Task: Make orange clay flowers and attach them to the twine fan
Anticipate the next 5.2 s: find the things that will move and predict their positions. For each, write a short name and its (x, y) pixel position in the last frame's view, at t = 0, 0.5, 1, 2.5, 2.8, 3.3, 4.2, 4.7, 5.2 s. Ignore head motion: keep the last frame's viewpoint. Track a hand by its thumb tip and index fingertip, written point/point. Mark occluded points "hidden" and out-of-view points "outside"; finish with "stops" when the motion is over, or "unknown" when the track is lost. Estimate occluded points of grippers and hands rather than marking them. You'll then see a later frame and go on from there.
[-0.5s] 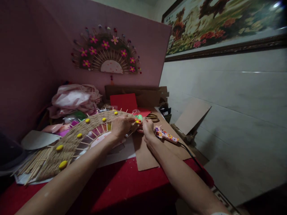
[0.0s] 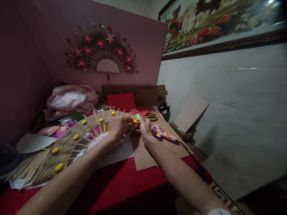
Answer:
left hand: (131, 120)/(132, 118) (131, 121)/(132, 119) (129, 120)/(129, 121) (129, 123)/(128, 125) (131, 123)/(129, 125) (134, 123)/(132, 121) (115, 126)/(115, 129) (112, 125)/(115, 129) (113, 124)/(115, 133)
right hand: (140, 116)/(139, 119) (140, 116)/(139, 119) (140, 116)/(139, 118) (140, 116)/(139, 119) (140, 117)/(139, 119) (140, 117)/(139, 118) (114, 136)/(115, 133) (113, 137)/(113, 137) (113, 138)/(111, 139)

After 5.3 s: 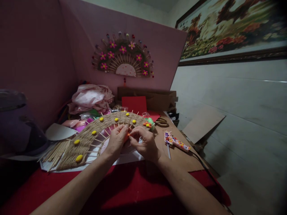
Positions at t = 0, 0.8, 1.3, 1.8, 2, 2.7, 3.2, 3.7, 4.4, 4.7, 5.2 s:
small orange clay petal: (129, 135) (129, 133) (130, 135) (134, 128) (134, 128) (134, 130) (135, 129) (136, 128) (134, 129) stops
left hand: (131, 125)/(130, 133) (130, 124)/(129, 133) (131, 126)/(130, 133) (133, 125)/(133, 131) (134, 127)/(133, 132) (136, 129)/(136, 131) (136, 130)/(137, 130) (135, 128)/(135, 133) (134, 128)/(134, 130) (134, 128)/(132, 137) (134, 128)/(131, 136)
right hand: (132, 136)/(130, 137) (129, 136)/(129, 135) (129, 137)/(131, 136) (138, 126)/(137, 126) (134, 128)/(137, 130) (135, 128)/(138, 129) (140, 124)/(136, 126) (136, 127)/(137, 128) (136, 129)/(134, 126) (133, 132)/(134, 131) (135, 130)/(135, 130)

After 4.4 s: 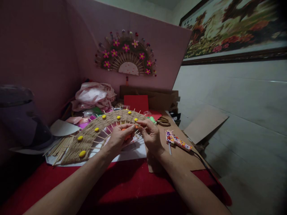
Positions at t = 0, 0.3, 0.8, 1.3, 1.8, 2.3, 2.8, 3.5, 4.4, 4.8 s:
left hand: (136, 125)/(136, 128) (136, 126)/(134, 134) (136, 126)/(133, 134) (136, 125)/(133, 133) (137, 127)/(135, 131) (136, 128)/(134, 132) (135, 131)/(133, 134) (130, 122)/(134, 123) (136, 128)/(136, 132) (134, 126)/(135, 130)
right hand: (139, 127)/(136, 124) (135, 129)/(136, 128) (137, 127)/(137, 127) (137, 128)/(136, 128) (136, 129)/(136, 130) (136, 130)/(134, 129) (134, 132)/(133, 132) (134, 135)/(128, 131) (136, 130)/(135, 129) (136, 128)/(135, 127)

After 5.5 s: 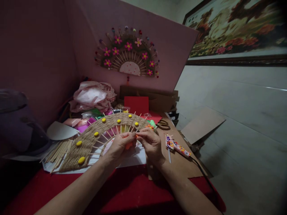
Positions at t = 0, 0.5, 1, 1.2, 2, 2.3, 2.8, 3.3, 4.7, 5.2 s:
small orange clay petal: (137, 136) (136, 136) (136, 135) (137, 136) (137, 136) (137, 136) (137, 136) (137, 135) (145, 129) (149, 130)
left hand: (137, 133)/(134, 141) (138, 135)/(135, 141) (136, 134)/(134, 141) (137, 133)/(135, 140) (137, 134)/(134, 140) (136, 133)/(134, 140) (137, 134)/(134, 140) (137, 134)/(135, 139) (144, 131)/(144, 130) (148, 130)/(148, 131)

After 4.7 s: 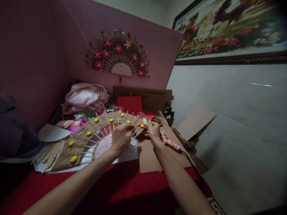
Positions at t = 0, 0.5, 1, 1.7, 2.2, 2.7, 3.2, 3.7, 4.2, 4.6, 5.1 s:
left hand: (134, 128)/(135, 127) (139, 127)/(140, 128) (141, 128)/(140, 129) (141, 128)/(141, 131) (138, 130)/(138, 132) (138, 134)/(139, 131) (140, 134)/(140, 132) (138, 134)/(139, 132) (137, 134)/(138, 129) (136, 130)/(136, 129) (138, 129)/(137, 127)

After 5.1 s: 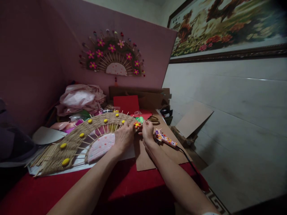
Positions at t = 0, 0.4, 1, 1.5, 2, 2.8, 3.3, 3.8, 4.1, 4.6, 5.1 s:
left hand: (133, 128)/(133, 126) (133, 128)/(134, 124) (134, 129)/(135, 128) (134, 132)/(137, 126) (134, 133)/(138, 127) (135, 134)/(138, 128) (134, 133)/(135, 129) (135, 133)/(136, 131) (135, 133)/(135, 132) (133, 130)/(134, 132) (134, 130)/(135, 128)

